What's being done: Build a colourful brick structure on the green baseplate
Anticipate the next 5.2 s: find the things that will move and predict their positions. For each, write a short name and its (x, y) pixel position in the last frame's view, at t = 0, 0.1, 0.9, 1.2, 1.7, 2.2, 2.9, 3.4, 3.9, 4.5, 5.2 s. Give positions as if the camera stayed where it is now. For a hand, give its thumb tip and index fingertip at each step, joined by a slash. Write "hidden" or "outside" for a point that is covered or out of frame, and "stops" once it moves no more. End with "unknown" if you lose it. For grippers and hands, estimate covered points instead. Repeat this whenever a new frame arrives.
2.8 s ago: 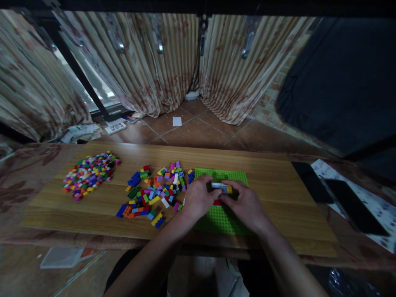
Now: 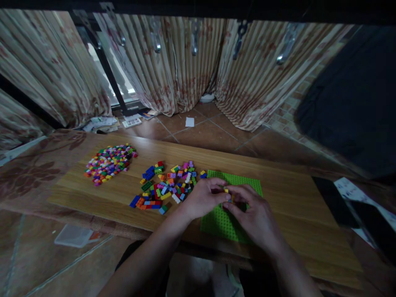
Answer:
yellow brick: (226, 191) (228, 192) (233, 198) stops
white brick: (176, 198) (176, 198) (176, 198) (176, 198) (176, 198) (176, 198) (176, 198) (174, 200) (208, 186) (224, 184) (227, 195)
left hand: (231, 198)/(232, 190) (232, 198)/(232, 187) (228, 194)/(226, 183) (228, 196)/(226, 183) (230, 195)/(227, 184) (214, 172)/(215, 171) (161, 149)/(166, 152) (165, 152)/(168, 154) (208, 180)/(210, 180) (226, 183)/(226, 181) (216, 185)/(219, 184)
right hand: (226, 201)/(224, 189) (228, 202)/(226, 192) (233, 203)/(230, 192) (233, 203)/(231, 192) (233, 201)/(231, 190) (252, 193)/(252, 188) (186, 214)/(178, 210) (178, 205)/(176, 203) (210, 190)/(207, 188) (221, 190)/(224, 180) (229, 202)/(226, 191)

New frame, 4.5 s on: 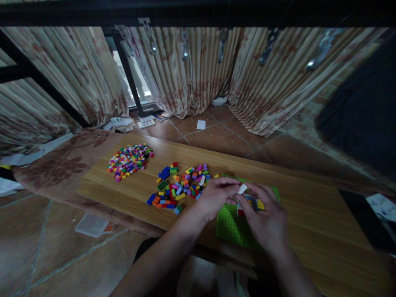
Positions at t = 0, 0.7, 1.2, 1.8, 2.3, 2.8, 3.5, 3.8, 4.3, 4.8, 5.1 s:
white brick: (242, 189) (244, 201) stops
narrow white brick: (202, 180) (202, 180) (202, 180) (202, 180) (202, 180) (213, 184) (231, 191) (239, 194) (242, 199) stops
left hand: (245, 188)/(243, 186) (232, 189)/(234, 189) (240, 199)/(240, 195) (242, 200)/(242, 194) (242, 200)/(241, 192) (219, 178)/(222, 177) (206, 177)/(207, 173) (239, 195)/(241, 195) (243, 201)/(245, 201) stops
right hand: (239, 195)/(242, 185) (245, 208)/(242, 196) (246, 207)/(242, 195) (248, 208)/(243, 196) (248, 204)/(242, 199) (255, 202)/(251, 197) (260, 200)/(255, 197) (244, 207)/(245, 191) (243, 207)/(241, 196) (246, 206)/(242, 199) (247, 205)/(243, 197)

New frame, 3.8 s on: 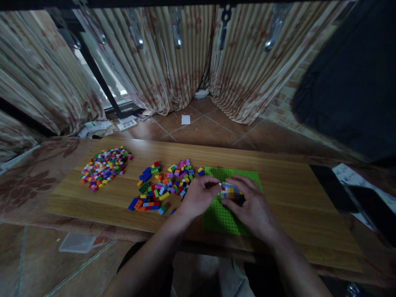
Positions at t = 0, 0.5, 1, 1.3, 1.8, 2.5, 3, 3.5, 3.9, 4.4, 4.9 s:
dark blue brick: (146, 174) (146, 174) (146, 174) (146, 174) (146, 174) (146, 174) (146, 174) (146, 174) (147, 173) (189, 175) (234, 192)
left hand: (219, 187)/(222, 185) (225, 191)/(227, 191) (224, 191)/(226, 194) (226, 191)/(226, 192) (225, 191)/(225, 190) (221, 190)/(225, 190) (162, 161)/(165, 159) (144, 178)/(144, 171) (147, 179)/(150, 170) (192, 186)/(193, 172) (229, 202)/(239, 191)
right hand: (225, 197)/(225, 182) (225, 197)/(223, 186) (228, 195)/(224, 190) (229, 195)/(225, 187) (231, 195)/(230, 181) (247, 193)/(237, 194) (253, 186)/(249, 186) (245, 187)/(245, 186) (248, 184)/(246, 182) (243, 186)/(239, 180) (238, 193)/(235, 188)

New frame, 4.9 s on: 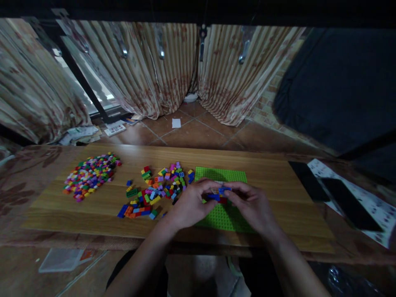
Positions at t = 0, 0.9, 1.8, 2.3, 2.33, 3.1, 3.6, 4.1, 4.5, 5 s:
dark blue brick: (221, 191) (223, 195) (218, 199) stops
left hand: (217, 201)/(226, 190) (221, 193)/(217, 203) (212, 197)/(208, 207) (214, 195)/(209, 206) (214, 195)/(209, 206) (213, 195)/(213, 202) (211, 187)/(206, 197) (193, 178)/(197, 175) (141, 162)/(145, 172) (119, 161)/(128, 167)
right hand: (225, 191)/(223, 187) (221, 199)/(216, 190) (224, 201)/(222, 192) (227, 198)/(223, 195) (226, 199)/(222, 196) (222, 200)/(218, 201) (232, 194)/(230, 191) (240, 186)/(238, 185) (181, 229)/(173, 228) (153, 230)/(155, 216)

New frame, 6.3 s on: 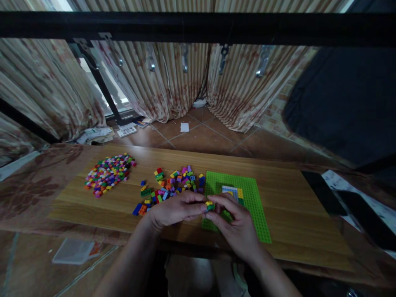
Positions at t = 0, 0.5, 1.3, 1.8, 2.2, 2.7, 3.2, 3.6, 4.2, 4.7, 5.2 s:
light blue brick: (210, 206) (215, 204) (212, 211) (213, 205) (186, 180) (193, 186) (224, 199) (236, 200) (240, 206) (236, 205) (236, 204)
small yellow brick: (209, 203) (215, 202) (222, 199) (226, 198) (196, 214) hidden hidden hidden hidden hidden hidden
left hand: (213, 208)/(212, 217) (215, 206)/(212, 214) (214, 207)/(212, 215) (211, 205)/(217, 206) (186, 183)/(189, 180) (195, 189)/(201, 186) (213, 196)/(215, 189) (226, 198)/(228, 194) (224, 198)/(225, 195) (227, 200)/(224, 191) (226, 200)/(223, 190)
right hand: (208, 214)/(207, 200) (214, 208)/(212, 205) (213, 204)/(210, 206) (228, 194)/(223, 196) (194, 216)/(188, 213) (197, 214)/(187, 199) (222, 206)/(219, 194) (236, 205)/(232, 198) (240, 208)/(235, 206) (238, 209)/(235, 209) (239, 212)/(236, 210)

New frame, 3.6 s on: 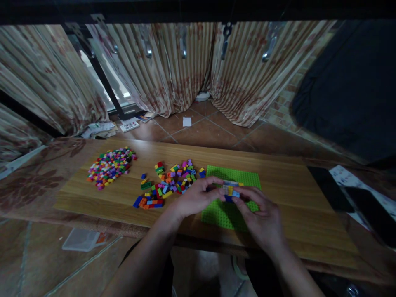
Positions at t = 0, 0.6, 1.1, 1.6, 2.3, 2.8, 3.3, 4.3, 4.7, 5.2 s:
green baseplate with brick structure: (233, 198) (233, 198) (233, 198) (233, 198) (233, 198) (233, 198) (233, 198) (215, 197) (216, 196) (226, 196)
yellow brick: (230, 191) (230, 191) (230, 191) (230, 191) (230, 191) (230, 191) (230, 191) (213, 191) (215, 189) (223, 188)
white brick: (226, 190) (226, 190) (226, 190) (226, 190) (226, 190) (226, 190) (226, 190) (209, 190) (210, 188) (217, 187)
narrow white brick: (224, 189) (224, 189) (224, 189) (224, 189) (224, 189) (224, 189) (224, 189) (206, 190) (207, 187) (215, 186)
dark blue brick: (228, 198) (228, 198) (228, 198) (228, 198) (228, 198) (228, 198) (228, 198) (211, 198) (211, 197) (218, 196)
light blue brick: (236, 194) (240, 200) (236, 199) (236, 199) (237, 198) (237, 198) hidden hidden (220, 197) (228, 197)
left hand: (225, 192)/(228, 188) (224, 192)/(225, 189) (226, 194)/(224, 186) (226, 194)/(224, 184) (227, 194)/(223, 183) (226, 192)/(224, 183) (226, 193)/(222, 182) (198, 188)/(200, 185) (192, 176)/(194, 179) (188, 163)/(191, 166)
right hand: (236, 199)/(232, 192) (240, 202)/(235, 200) (238, 203)/(235, 203) (239, 206)/(235, 204) (246, 204)/(242, 199) (240, 195)/(245, 186) (238, 195)/(241, 185) (219, 198)/(228, 180) (215, 200)/(215, 176) (251, 179)/(259, 159)

